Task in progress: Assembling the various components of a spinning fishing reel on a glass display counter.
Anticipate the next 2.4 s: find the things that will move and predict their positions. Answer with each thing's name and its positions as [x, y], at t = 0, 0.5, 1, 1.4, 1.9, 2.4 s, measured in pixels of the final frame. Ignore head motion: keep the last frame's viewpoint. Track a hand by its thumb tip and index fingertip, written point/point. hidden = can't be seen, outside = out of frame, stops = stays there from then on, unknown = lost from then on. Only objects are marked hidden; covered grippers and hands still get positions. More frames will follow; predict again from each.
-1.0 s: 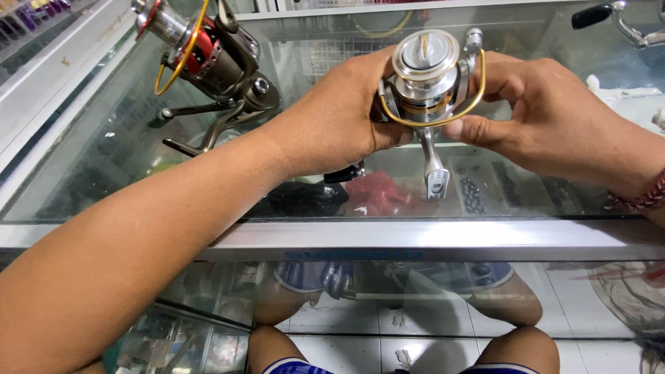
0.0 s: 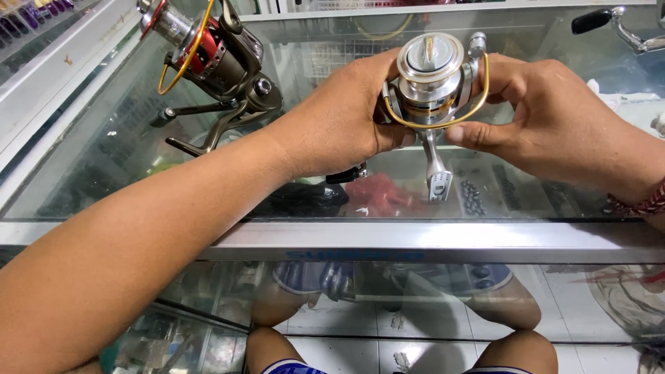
silver spinning reel with gold bail: [430, 93] [431, 95] [424, 90] [424, 90] [431, 77] [632, 70]
left hand: [429, 141]/[443, 73] [424, 140]/[443, 72] [417, 138]/[438, 72] [424, 137]/[440, 70] [419, 129]/[439, 72] [513, 167]/[460, 18]
right hand: [439, 137]/[439, 109] [447, 138]/[438, 105] [437, 130]/[434, 132] [441, 128]/[439, 107] [482, 149]/[475, 125] [651, 209]/outside

